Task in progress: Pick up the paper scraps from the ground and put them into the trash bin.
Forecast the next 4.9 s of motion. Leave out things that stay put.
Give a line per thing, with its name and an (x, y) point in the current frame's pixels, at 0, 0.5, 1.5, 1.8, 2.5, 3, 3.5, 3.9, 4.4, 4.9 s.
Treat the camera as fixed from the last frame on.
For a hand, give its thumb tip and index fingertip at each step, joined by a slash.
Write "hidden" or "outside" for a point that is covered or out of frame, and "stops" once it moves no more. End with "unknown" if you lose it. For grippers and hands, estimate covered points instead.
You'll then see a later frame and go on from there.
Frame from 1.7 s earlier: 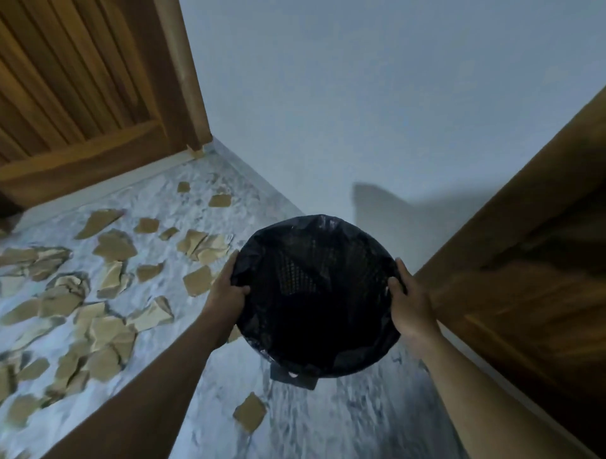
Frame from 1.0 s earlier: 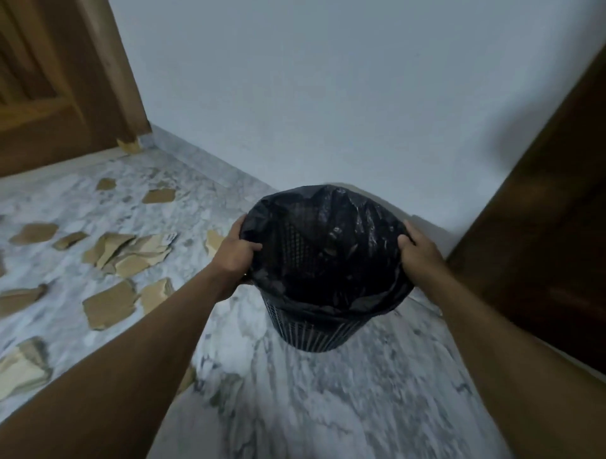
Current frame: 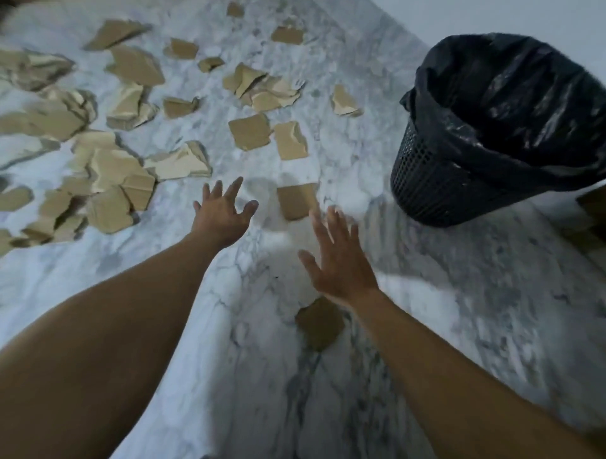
bunch of brown cardboard scraps: (114, 180) (114, 180) (128, 162) (124, 162) (132, 160) (144, 174) (164, 160) (274, 5) outside (453, 125)
bunch of cream and brown cardboard scraps: (180, 163) (180, 163) (180, 163) (201, 170) (202, 163) (203, 178) (236, 153) (376, 11) (588, 56) (510, 133)
left hand: (255, 200)/(238, 178) (179, 199)/(141, 177) (178, 155)/(141, 148) (158, 151)/(120, 145) (153, 149)/(107, 147) (158, 156)/(111, 145) (179, 139)/(138, 109) outside outside outside
right hand: (302, 247)/(314, 210) (259, 221)/(280, 191) (228, 136)/(238, 120) (194, 160)/(221, 151) (192, 167)/(202, 128) (189, 172)/(193, 130) (223, 141)/(241, 97) outside outside outside

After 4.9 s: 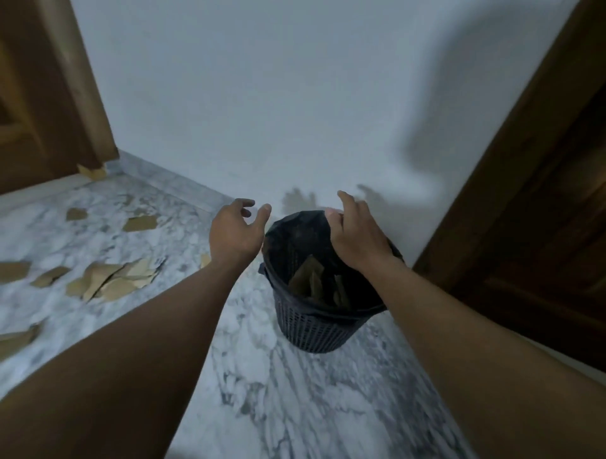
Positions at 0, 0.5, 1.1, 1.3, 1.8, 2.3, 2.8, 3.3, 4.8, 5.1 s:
bunch of cardboard scraps with barcode label: (114, 279) (114, 279) (114, 279) (114, 279) (102, 263) (98, 260) (95, 261) (91, 290) (57, 348) (49, 356)
left hand: (266, 202)/(253, 203) (115, 326)/(82, 310) (140, 310)/(105, 283) (137, 297)/(111, 271) (98, 268)/(62, 276) (87, 263)/(56, 267) (70, 262)/(51, 265) (45, 288)/(11, 287) outside outside
right hand: (332, 206)/(339, 190) (166, 300)/(181, 272) (173, 310)/(202, 272) (162, 292)/(186, 258) (120, 261)/(136, 238) (114, 248)/(119, 221) (88, 230)/(111, 220) (66, 282)/(106, 263) (30, 347)/(60, 299) (34, 349)/(48, 314)

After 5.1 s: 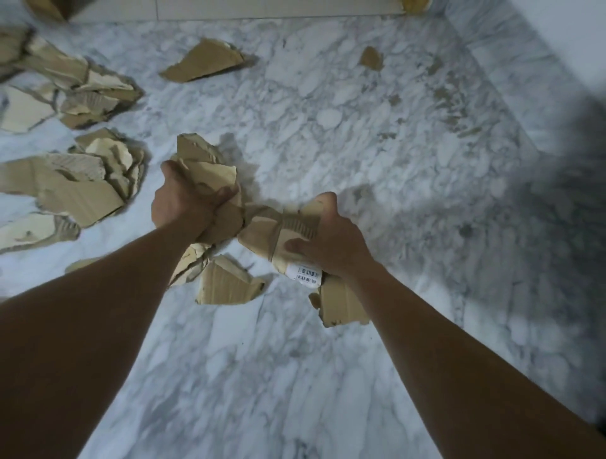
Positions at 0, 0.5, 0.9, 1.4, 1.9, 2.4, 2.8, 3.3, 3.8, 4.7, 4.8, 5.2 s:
black mesh trash bin with liner: outside outside outside outside outside outside (552, 226) (494, 188) (532, 193) (532, 193) (532, 193) hidden
bunch of large brown cardboard scraps: (210, 192) (241, 160) hidden hidden outside hidden hidden hidden hidden hidden hidden hidden
bunch of cardboard scraps with barcode label: (289, 241) (385, 234) hidden hidden outside hidden hidden hidden hidden hidden hidden hidden
left hand: (237, 185)/(184, 178) (283, 164)/(190, 59) unknown
right hand: (289, 241)/(314, 204) (406, 236)/(453, 154) unknown

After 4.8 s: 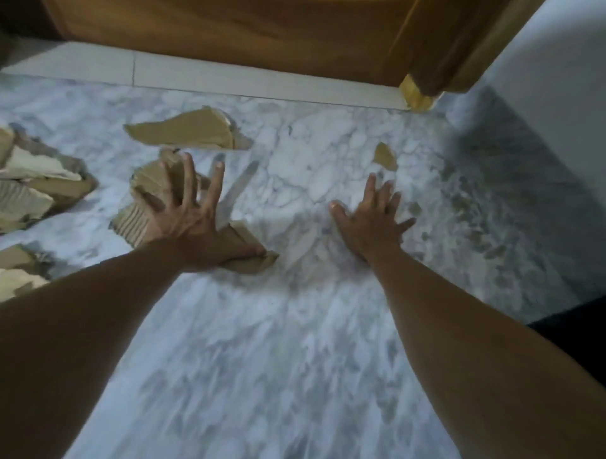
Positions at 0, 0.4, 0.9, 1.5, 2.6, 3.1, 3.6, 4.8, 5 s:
large bundle of torn corrugated cardboard: (21, 274) (21, 274) (21, 274) outside outside outside outside outside outside
left hand: (268, 242)/(216, 155) (259, 200)/(217, 165) (212, 231)/(167, 184) (174, 280)/(124, 212) outside outside outside unknown
right hand: (334, 200)/(376, 175) (342, 156)/(382, 143) (196, 105)/(232, 92) (164, 190)/(171, 169) outside/(39, 356) outside outside outside unknown

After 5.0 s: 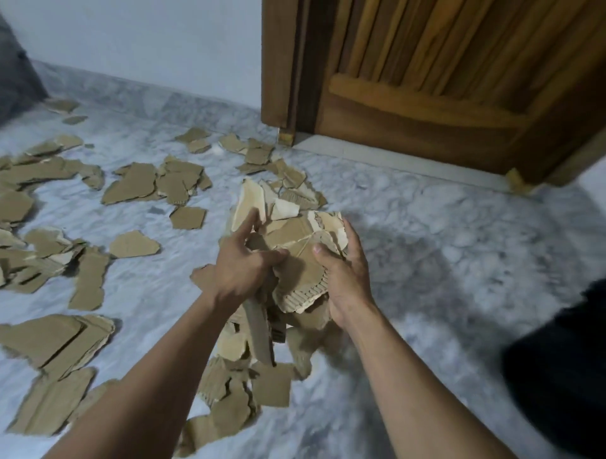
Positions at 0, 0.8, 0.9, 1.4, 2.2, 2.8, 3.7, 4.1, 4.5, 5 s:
black mesh trash bin with liner: (563, 369) (563, 369) (563, 369) (602, 361) (470, 282) (506, 320) (506, 320) hidden hidden hidden
large bundle of torn corrugated cardboard: (289, 254) outside outside (489, 292) (489, 292) (489, 292) hidden hidden hidden hidden
pile of tan cardboard scraps: hidden hidden hidden hidden (266, 329) (266, 329) (254, 284) (184, 318) (165, 352) (164, 377)
left hand: (289, 250)/(255, 207) outside outside outside/(605, 287) (409, 265)/(406, 215) (250, 321)/(218, 284) outside (25, 446)/outside (31, 443)/outside outside
right hand: (311, 248)/(336, 213) outside outside outside (577, 301)/(602, 281) (393, 263)/(430, 215) (189, 336)/(217, 287) (114, 382)/(138, 309) (82, 383)/(110, 330) (47, 423)/(105, 355)

